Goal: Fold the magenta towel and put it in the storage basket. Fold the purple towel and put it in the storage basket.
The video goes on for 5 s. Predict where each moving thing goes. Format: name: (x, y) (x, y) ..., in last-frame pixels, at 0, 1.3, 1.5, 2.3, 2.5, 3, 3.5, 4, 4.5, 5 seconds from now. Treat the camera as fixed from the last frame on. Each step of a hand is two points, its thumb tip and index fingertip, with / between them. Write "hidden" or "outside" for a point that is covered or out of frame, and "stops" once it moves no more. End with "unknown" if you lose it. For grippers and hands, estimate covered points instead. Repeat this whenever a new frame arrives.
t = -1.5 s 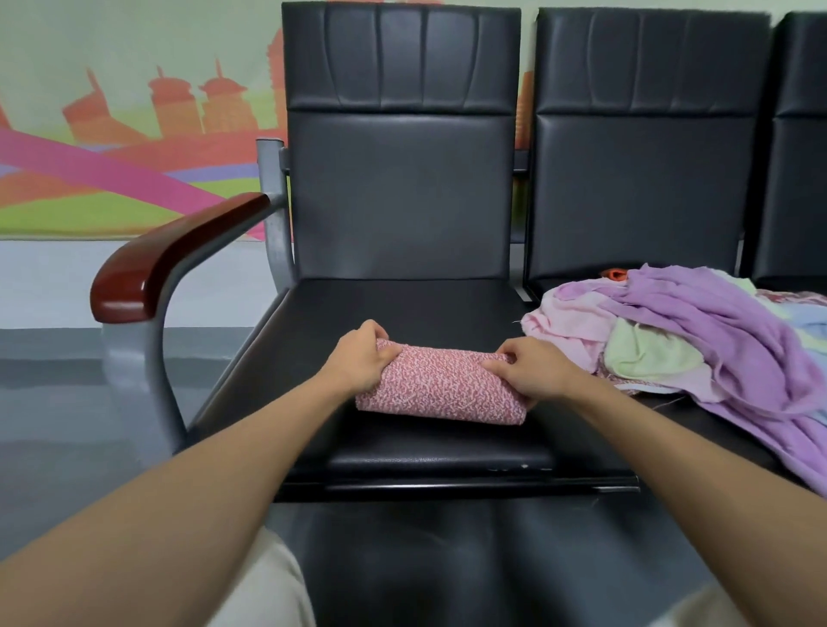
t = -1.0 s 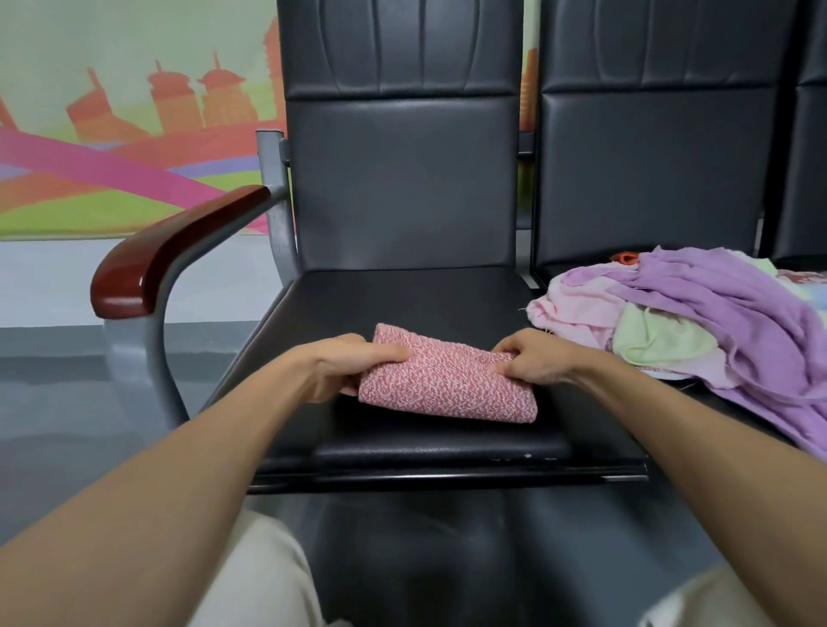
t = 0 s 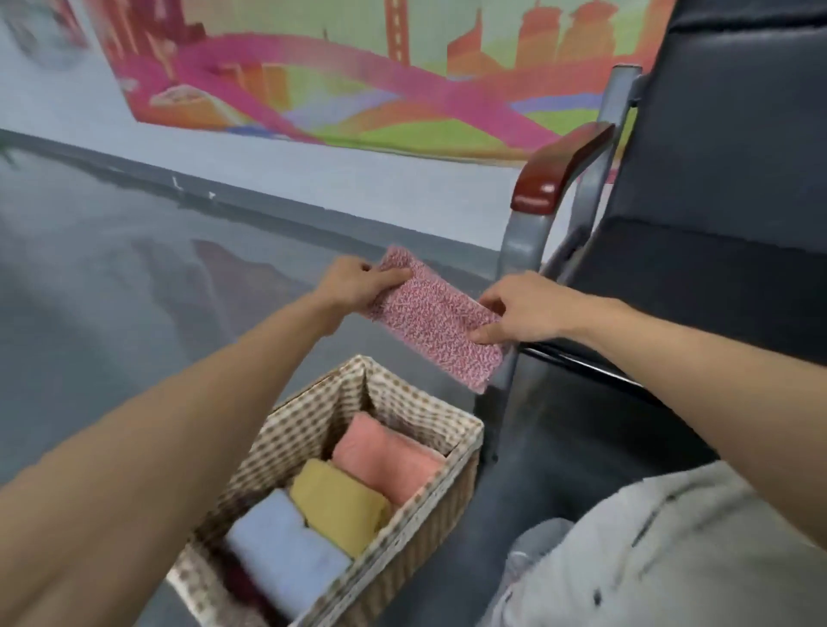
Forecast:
magenta speckled towel: (437, 319) (373, 503) hidden hidden hidden hidden hidden hidden hidden hidden
left hand: (414, 271)/(392, 286) (649, 296)/(648, 299) outside outside outside (787, 259)/(781, 271) outside/(800, 322) outside (783, 258)/(820, 268) (760, 259)/(749, 271)
right hand: (463, 338)/(493, 333) (683, 330)/(683, 334) outside outside outside outside outside outside outside outside

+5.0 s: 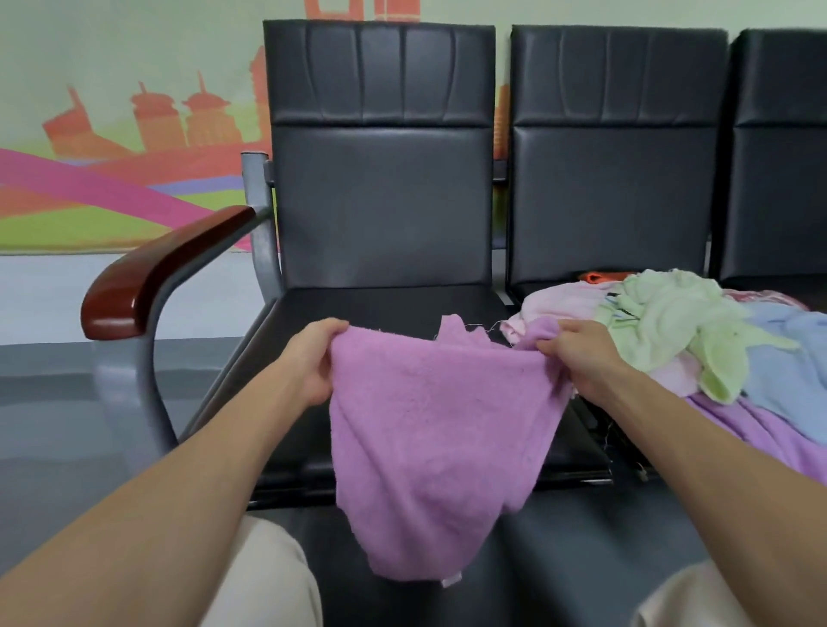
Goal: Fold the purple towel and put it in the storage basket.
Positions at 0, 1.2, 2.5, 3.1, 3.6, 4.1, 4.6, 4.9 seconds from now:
purple towel: (439, 440) (421, 456) (418, 421) (413, 416) (410, 394) (400, 394) (409, 414) (409, 408)
left hand: (356, 328)/(361, 335) (241, 316)/(252, 298) (268, 284)/(255, 313) (333, 312)/(324, 301) (367, 386)/(362, 380) (342, 458)/(339, 444) (359, 449)/(355, 447) (375, 532)/(372, 460)
right hand: (541, 347)/(532, 346) (556, 276)/(550, 300) (578, 289)/(566, 306) (484, 313)/(482, 306) (482, 364)/(478, 365) (504, 421)/(501, 422) (527, 452)/(532, 444) (534, 487)/(518, 438)

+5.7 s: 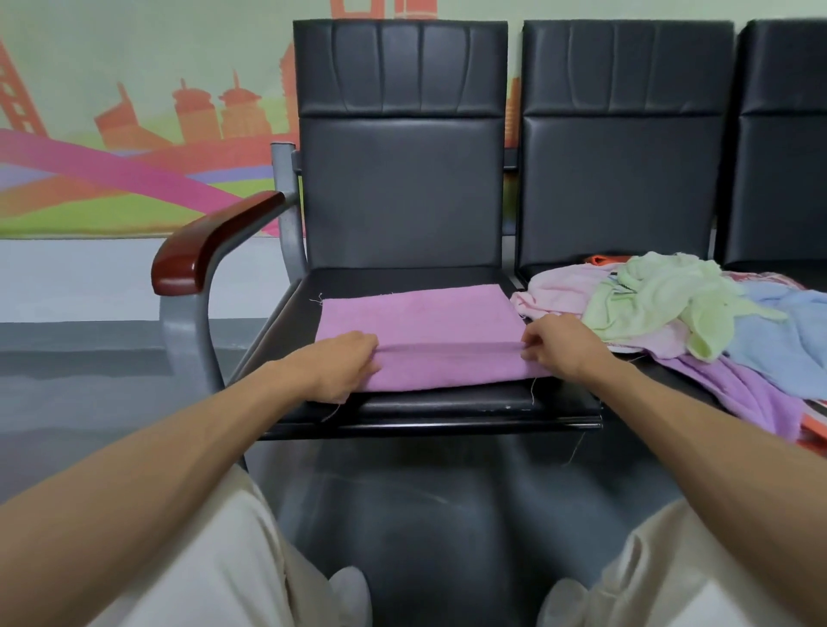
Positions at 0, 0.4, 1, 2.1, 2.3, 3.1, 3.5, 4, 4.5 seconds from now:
purple towel: (426, 339) (421, 339) (428, 358) (437, 341) (434, 340) (422, 350) (465, 341) (483, 351) (458, 366)
left hand: (377, 361)/(361, 366) (338, 377)/(315, 370) (318, 313)/(323, 324) (372, 335)/(371, 313) (391, 339)/(393, 327) (344, 314)/(345, 319) (471, 273)/(467, 281) (461, 314)/(484, 312) (433, 354)/(432, 361)
right hand: (528, 351)/(524, 347) (534, 348)/(536, 357) (519, 326)/(522, 331) (528, 313)/(535, 306) (522, 316)/(518, 312) (460, 337)/(460, 337) (541, 309)/(535, 311) (523, 331)/(519, 335) (469, 345)/(460, 343)

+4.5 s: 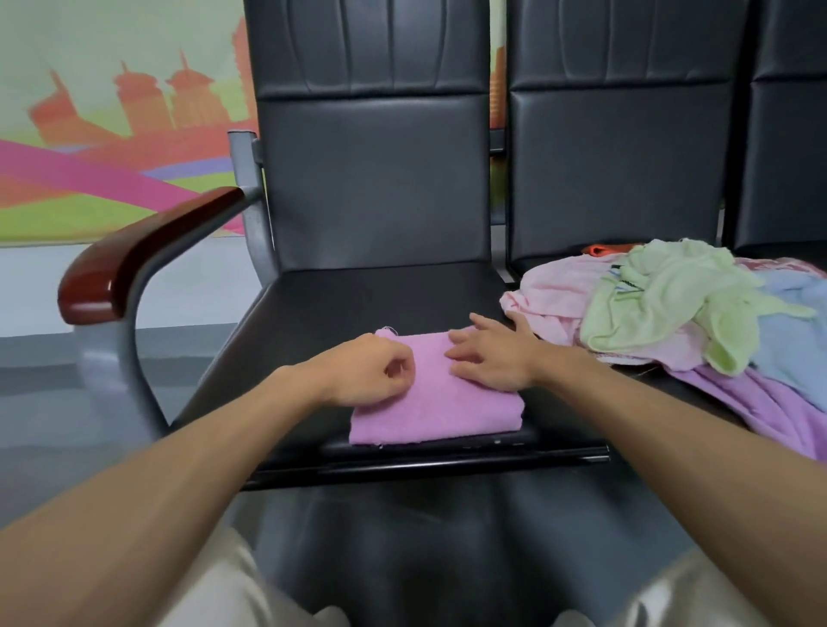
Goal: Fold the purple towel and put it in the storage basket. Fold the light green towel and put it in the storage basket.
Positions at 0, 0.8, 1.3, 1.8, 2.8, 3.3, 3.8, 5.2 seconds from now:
purple towel: (437, 394) (427, 376) (426, 363) (443, 375) outside outside outside hidden
light green towel: (649, 297) (649, 297) (649, 297) (649, 297) hidden hidden hidden (652, 268)
left hand: (407, 380)/(406, 388) (383, 351)/(382, 350) (387, 334)/(362, 352) (413, 352)/(399, 338) outside outside outside (559, 290)/(565, 300)
right hand: (451, 364)/(441, 359) (474, 372)/(464, 369) (467, 348)/(466, 350) (494, 394)/(474, 381) outside/(45, 597) outside outside (609, 293)/(603, 301)

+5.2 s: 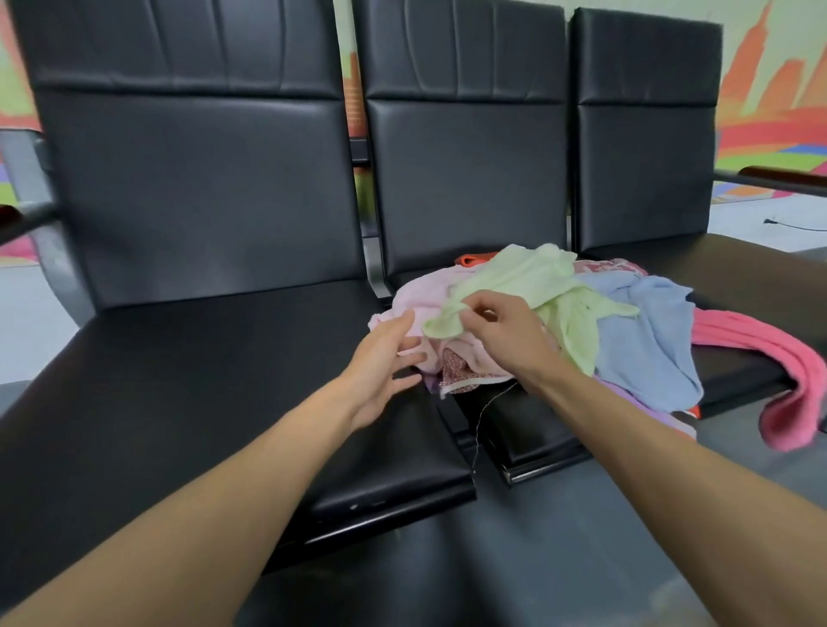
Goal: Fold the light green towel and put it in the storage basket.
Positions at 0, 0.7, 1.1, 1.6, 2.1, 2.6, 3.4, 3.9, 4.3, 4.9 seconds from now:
light green towel: (504, 284) (307, 403) (280, 433) (302, 472) (297, 495) (295, 501) (270, 504) (248, 514) (241, 516) (217, 543)
left hand: (416, 316)/(425, 325) (172, 380)/(201, 341) (161, 412)/(144, 406) (225, 408)/(224, 411) (199, 371)/(201, 345) (203, 459)/(235, 423) (123, 493)/(70, 464) (120, 403)/(132, 416) (86, 366)/(87, 352) outside/(8, 411)
right hand: (464, 315)/(459, 324) (372, 368)/(371, 357) (343, 419)/(355, 408) (354, 408)/(354, 386) (356, 395)/(366, 400) (327, 341)/(334, 343) (331, 420)/(354, 417) (364, 337)/(365, 338) (381, 373)/(355, 356) (359, 349)/(360, 342)

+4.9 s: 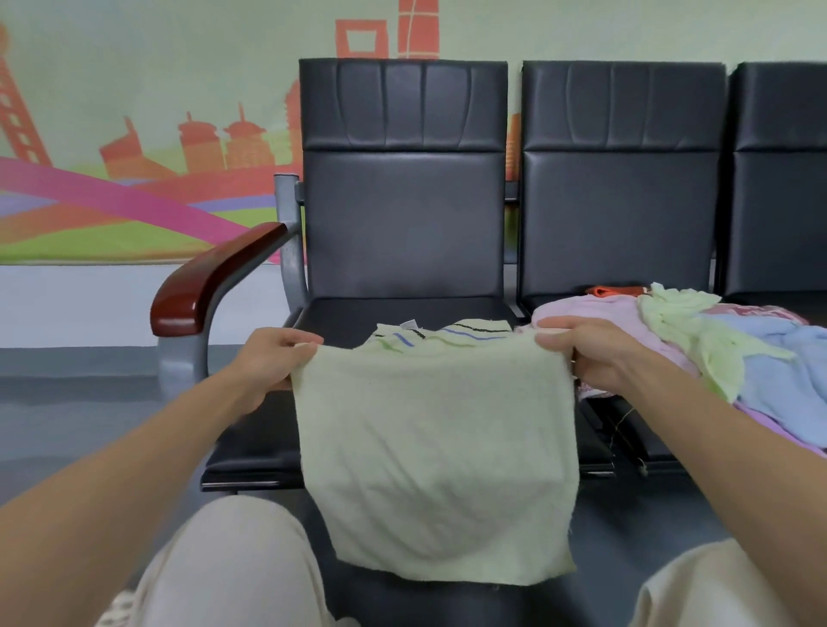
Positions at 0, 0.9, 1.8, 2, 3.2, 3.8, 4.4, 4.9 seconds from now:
light green towel: (437, 446) (443, 450) (455, 426) (448, 441) (435, 394) (428, 369) (428, 364) (429, 359)
left hand: (315, 346)/(323, 343) (291, 313)/(293, 335) (251, 285)/(281, 284) (278, 304)/(287, 304) (352, 323)/(344, 300) (381, 431)/(368, 420) (362, 384)/(350, 394) (366, 391)/(341, 395)
right hand: (532, 341)/(533, 336) (564, 328)/(561, 333) (628, 312)/(633, 298) (617, 315)/(611, 306) (502, 320)/(497, 306) (500, 412)/(513, 403) (514, 412)/(510, 408) (516, 376)/(532, 379)

